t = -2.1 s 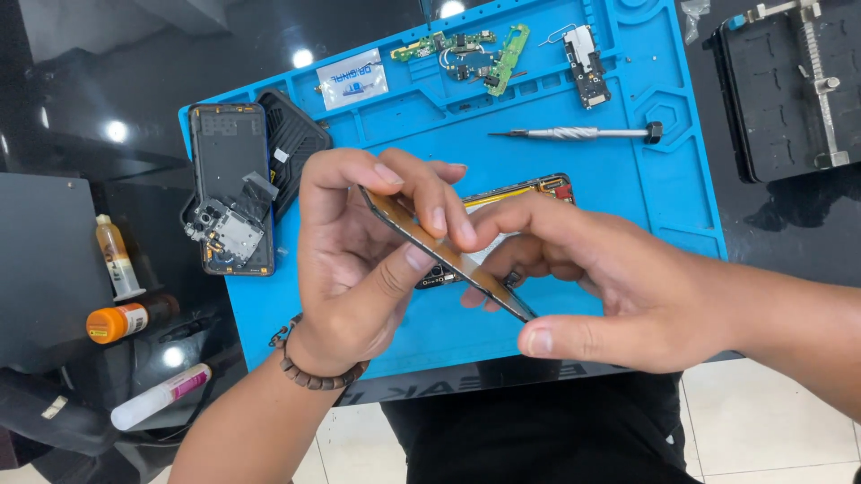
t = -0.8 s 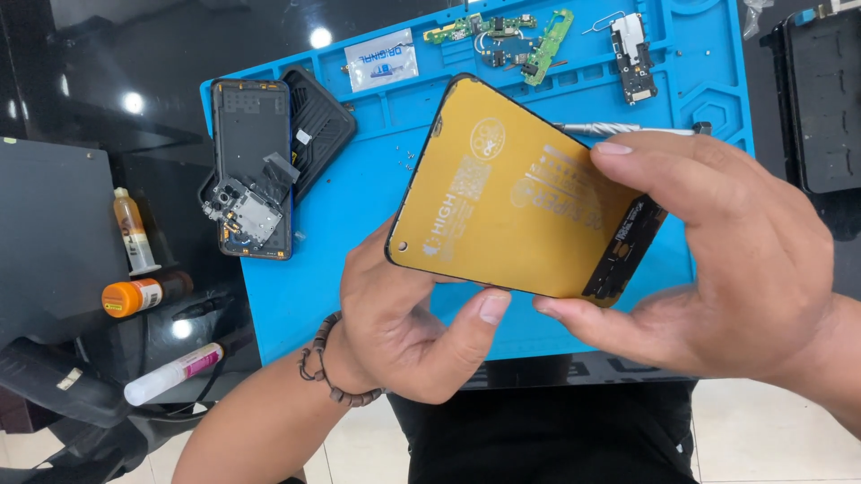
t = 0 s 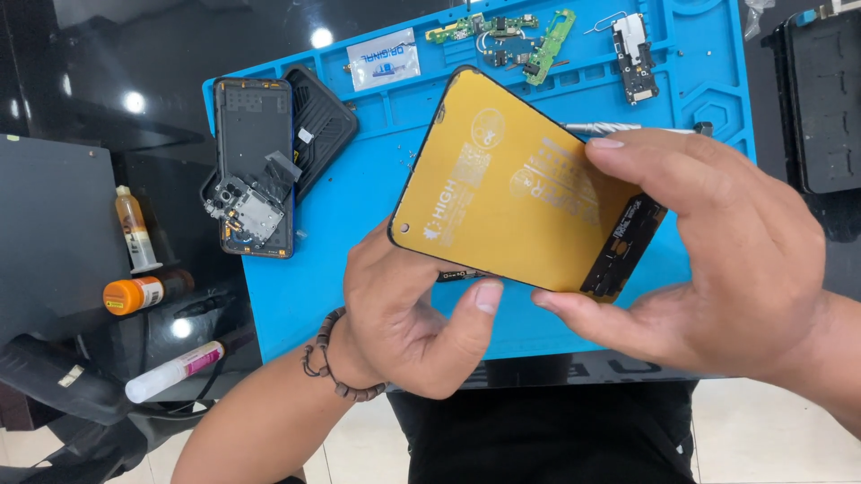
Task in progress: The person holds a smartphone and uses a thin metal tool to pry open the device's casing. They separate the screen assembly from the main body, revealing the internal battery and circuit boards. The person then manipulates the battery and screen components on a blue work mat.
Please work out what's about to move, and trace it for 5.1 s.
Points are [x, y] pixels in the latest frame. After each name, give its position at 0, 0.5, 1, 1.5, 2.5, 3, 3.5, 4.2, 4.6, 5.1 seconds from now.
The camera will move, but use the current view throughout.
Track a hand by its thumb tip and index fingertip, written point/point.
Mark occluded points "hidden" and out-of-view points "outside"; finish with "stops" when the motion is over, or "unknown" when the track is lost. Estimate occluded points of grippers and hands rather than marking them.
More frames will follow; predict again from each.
gold-backed phone screen: [526, 191] [530, 188] [531, 179] [530, 182] [526, 175] [524, 176] [524, 173] [520, 191] [523, 188] [521, 174]
left hand: [484, 285]/[496, 254] [493, 270]/[502, 244] [491, 268]/[505, 248] [491, 257]/[502, 243] [480, 252]/[499, 231] [479, 244]/[491, 224] [480, 247]/[490, 225] [482, 250]/[492, 231] [487, 254]/[490, 239] [480, 243]/[487, 226]
right hand: [539, 296]/[605, 150] [541, 283]/[626, 153] [539, 276]/[617, 145] [534, 267]/[614, 140] [528, 268]/[613, 139] [529, 271]/[596, 133] [528, 270]/[607, 136] [546, 290]/[566, 148] [544, 286]/[572, 146] [527, 272]/[603, 138]

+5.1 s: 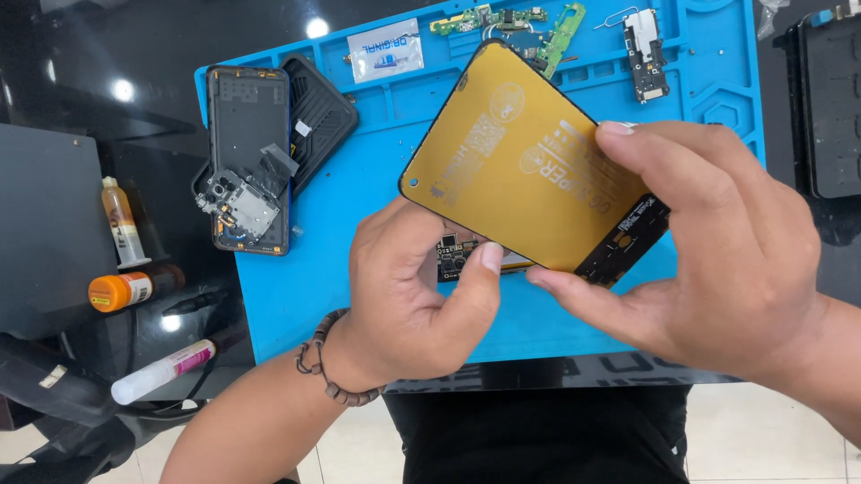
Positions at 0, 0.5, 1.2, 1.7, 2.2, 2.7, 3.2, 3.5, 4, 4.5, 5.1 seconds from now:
gold-backed phone screen: [533, 172] [537, 167] [544, 189] [524, 186] [543, 219] [555, 231] [556, 234] [562, 239] [568, 238] stops
left hand: [490, 244]/[497, 226] [489, 242]/[498, 217] [497, 241]/[504, 231] [479, 222]/[489, 186] [515, 254]/[508, 240] [555, 309]/[540, 226] [561, 316]/[547, 227] [541, 325]/[548, 213] [537, 329]/[552, 210] [543, 328]/[554, 210] [550, 331]/[552, 205]
right hand: [535, 273]/[619, 136] [533, 267]/[640, 136] [545, 250]/[695, 157] [556, 308]/[628, 150] [616, 212]/[613, 196] [599, 204]/[597, 198] [601, 207]/[599, 202] [605, 202]/[599, 195] [604, 197]/[596, 192] [603, 199]/[591, 194] [594, 199]/[577, 195]

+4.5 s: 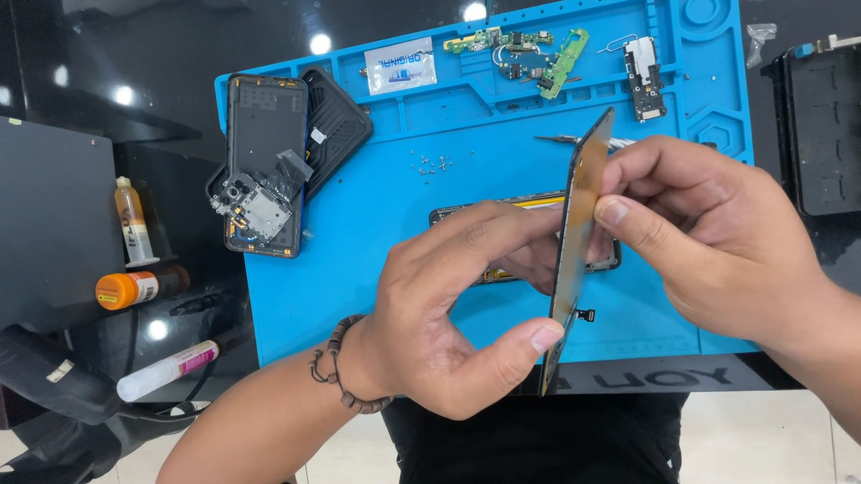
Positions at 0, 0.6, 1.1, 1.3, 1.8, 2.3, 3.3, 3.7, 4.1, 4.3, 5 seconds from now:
gold-backed phone screen: [576, 245] [574, 248] [573, 248] [572, 248] [573, 242] [580, 225] [587, 209] [575, 221] [567, 224] [574, 219] [582, 210]
left hand: [556, 321]/[567, 212] [563, 324]/[564, 208] [560, 319]/[560, 206] [532, 309]/[554, 205] [530, 302]/[549, 203] [513, 283]/[531, 259] [504, 240]/[501, 256] [490, 237]/[488, 254] [485, 237]/[486, 252] [485, 240]/[483, 251] [501, 247]/[500, 264]
right hand: [607, 208]/[594, 204] [598, 208]/[582, 204] [599, 217]/[587, 204] [600, 215]/[586, 203] [603, 214]/[592, 198] [631, 199]/[625, 191] [656, 214]/[671, 181] [638, 242]/[656, 203] [622, 254]/[640, 208] [635, 238]/[648, 200] [642, 197]/[655, 173]

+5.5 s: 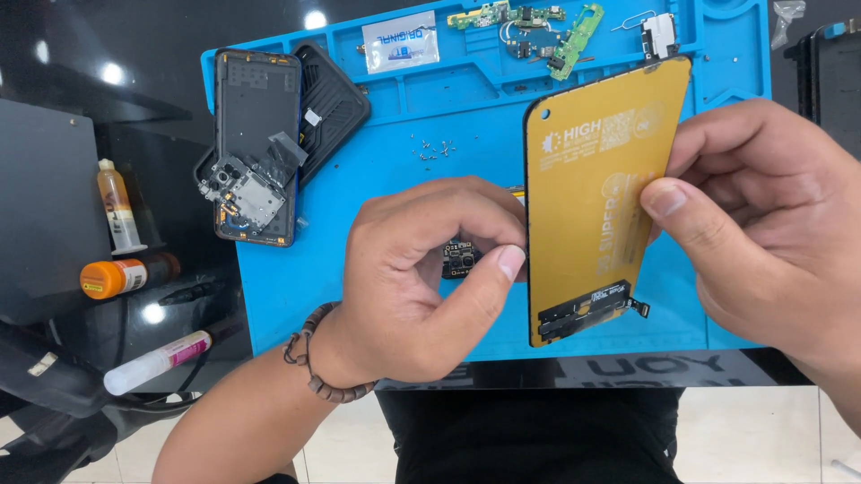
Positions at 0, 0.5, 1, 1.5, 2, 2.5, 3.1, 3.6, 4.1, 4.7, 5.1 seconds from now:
gold-backed phone screen: [597, 204] [604, 194] [591, 206] [592, 197] [601, 193] [598, 193] [590, 195] [588, 199] [579, 211] [582, 205] [586, 195]
left hand: [511, 245]/[516, 262] [506, 228]/[504, 240] [489, 236]/[486, 246] [494, 227]/[494, 235] [504, 223]/[504, 229] [496, 232]/[492, 245] [505, 258]/[501, 268] [506, 253]/[501, 265] [494, 233]/[498, 250] [495, 231]/[500, 232] [492, 217]/[493, 225]
right hand: [657, 186]/[668, 161] [672, 204]/[693, 169] [653, 226]/[657, 195] [656, 203]/[677, 176] [663, 198]/[681, 164] [653, 205]/[669, 176] [623, 204]/[616, 173] [623, 202]/[619, 182] [638, 202]/[638, 182] [643, 200]/[645, 177] [653, 199]/[669, 172]

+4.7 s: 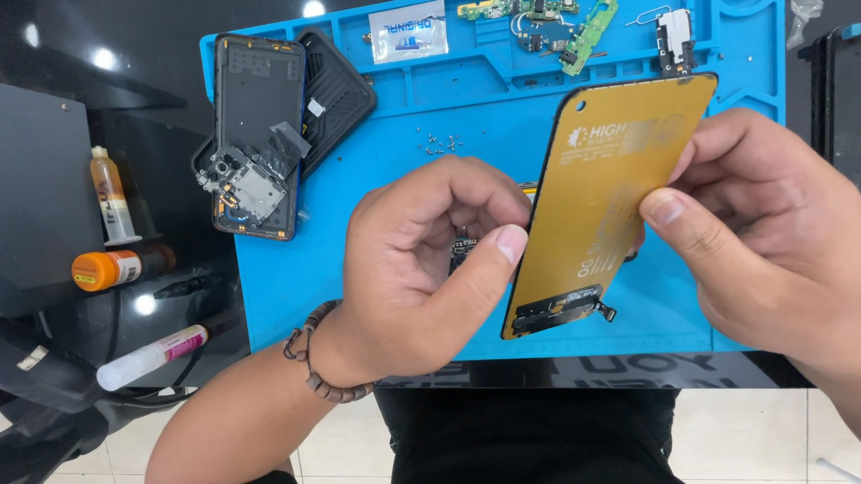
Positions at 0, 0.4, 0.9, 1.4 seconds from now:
gold-backed phone screen: [599, 204] [602, 194] [553, 188] [461, 218]
left hand: [513, 229]/[517, 230] [508, 214]/[508, 223] [474, 213]/[467, 193] [382, 211]/[385, 211]
right hand: [659, 200]/[661, 176] [669, 199]/[686, 172] [624, 205]/[634, 189] [538, 237]/[549, 219]

